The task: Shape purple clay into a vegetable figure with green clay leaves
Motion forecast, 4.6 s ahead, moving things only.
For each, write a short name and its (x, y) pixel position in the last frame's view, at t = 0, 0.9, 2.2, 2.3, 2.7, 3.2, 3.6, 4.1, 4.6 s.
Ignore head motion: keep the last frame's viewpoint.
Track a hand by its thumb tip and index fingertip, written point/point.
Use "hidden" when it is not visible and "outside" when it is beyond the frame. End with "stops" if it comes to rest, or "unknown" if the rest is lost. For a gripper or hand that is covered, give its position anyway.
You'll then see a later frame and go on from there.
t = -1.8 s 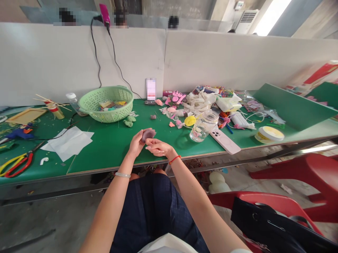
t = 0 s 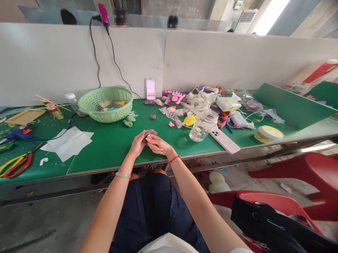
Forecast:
left hand: (146, 130)/(153, 131) (144, 130)/(150, 129) (153, 137)/(145, 125) (154, 139)/(145, 124) (144, 130)/(146, 131) (143, 130)/(145, 132) (150, 135)/(149, 132) (147, 131)/(149, 135) (149, 133)/(148, 136)
right hand: (144, 138)/(150, 141) (144, 138)/(150, 141) (152, 127)/(152, 134) (150, 128)/(153, 134) (151, 128)/(154, 135) (152, 127)/(157, 136) (153, 126)/(158, 135) (156, 125)/(160, 136) (150, 129)/(155, 135)

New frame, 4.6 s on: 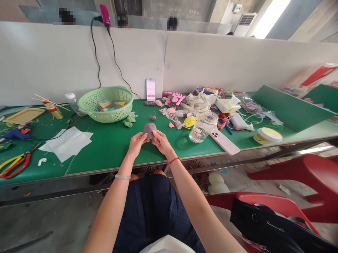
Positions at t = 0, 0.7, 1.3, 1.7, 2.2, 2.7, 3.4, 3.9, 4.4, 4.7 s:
large purple clay lump: (150, 130) (151, 129) (151, 130) (147, 135) (143, 132) (145, 133) (147, 135) stops
left hand: (149, 134)/(148, 136) (153, 137)/(149, 137) (153, 137)/(149, 136) (142, 129)/(145, 130) (143, 132)/(142, 129) (145, 133)/(143, 131) (147, 135)/(146, 131) (149, 136)/(149, 132) stops
right hand: (150, 130)/(155, 136) (151, 129)/(155, 131) (152, 129)/(156, 133) (151, 131)/(153, 136) (156, 126)/(154, 132) (154, 129)/(154, 132) (154, 129)/(154, 132) (155, 127)/(154, 132) (157, 124)/(153, 132) (156, 124)/(151, 132)

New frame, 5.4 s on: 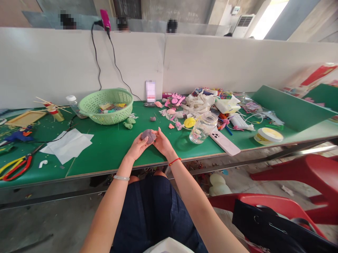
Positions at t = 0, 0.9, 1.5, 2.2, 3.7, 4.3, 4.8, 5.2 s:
right hand: (156, 126)/(153, 133) (153, 131)/(154, 134) (153, 133)/(151, 131) (158, 127)/(157, 133) (158, 125)/(155, 133) (151, 133)/(152, 131) (151, 131)/(151, 131) (153, 128)/(152, 132)

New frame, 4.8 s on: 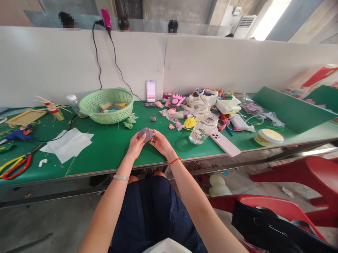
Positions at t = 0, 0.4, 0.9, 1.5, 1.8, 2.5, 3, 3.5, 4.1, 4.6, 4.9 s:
large purple clay lump: (146, 134) (147, 135) (148, 136) (144, 134) (147, 137) (150, 138) stops
green clay clump: (130, 122) (130, 122) (130, 122) (130, 122) (130, 122) (130, 122) (130, 122) hidden hidden (153, 116) (151, 120)
left hand: (146, 134)/(145, 132) (147, 135)/(148, 132) (149, 135)/(149, 132) (148, 136)/(143, 132) (142, 131)/(144, 134) (146, 122)/(146, 130) (156, 123)/(155, 120) (135, 122)/(133, 121) (154, 120)/(156, 116) (159, 117)/(158, 114) (154, 115)/(154, 117)
right hand: (151, 131)/(151, 131) (153, 128)/(152, 133) (156, 126)/(154, 132) (151, 130)/(151, 134) (150, 131)/(153, 134) (149, 131)/(153, 131) (149, 133)/(153, 132) (151, 115)/(155, 122) (150, 115)/(156, 120) (153, 110)/(157, 119) (151, 113)/(155, 121)

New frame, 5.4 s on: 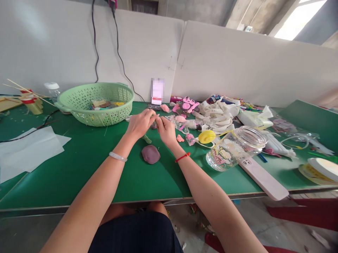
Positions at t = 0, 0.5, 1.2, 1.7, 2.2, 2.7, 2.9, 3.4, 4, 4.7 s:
green clay clump: (146, 139) (146, 139) (137, 130) (131, 131) (124, 128) stops
left hand: (157, 116)/(155, 118) (153, 120)/(150, 127) (143, 134)/(135, 127) (137, 125)/(132, 119) (156, 125)/(156, 125) (155, 120)/(152, 124) (153, 117)/(156, 120) (154, 121)/(157, 123) (161, 111)/(161, 113) (163, 120)/(157, 123)
right hand: (154, 115)/(159, 128) (161, 112)/(159, 119) (160, 111)/(160, 123) (154, 118)/(153, 119) (153, 119)/(147, 122) (155, 115)/(148, 125) (155, 114)/(151, 121) (153, 121)/(156, 127) (156, 113)/(153, 121) (155, 120)/(157, 127)

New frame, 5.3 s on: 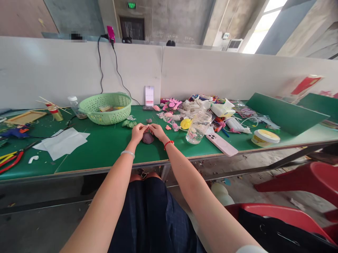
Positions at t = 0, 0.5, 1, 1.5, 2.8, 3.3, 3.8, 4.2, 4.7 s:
left hand: (151, 124)/(146, 129) (150, 124)/(147, 128) (148, 122)/(147, 131) (149, 125)/(147, 130) (144, 120)/(146, 129) (142, 119)/(140, 129) (141, 123)/(143, 127) (136, 117)/(143, 124) (144, 121)/(144, 123)
right hand: (147, 125)/(149, 131) (148, 122)/(151, 131) (147, 123)/(149, 129) (144, 130)/(150, 131) (150, 120)/(152, 128) stops

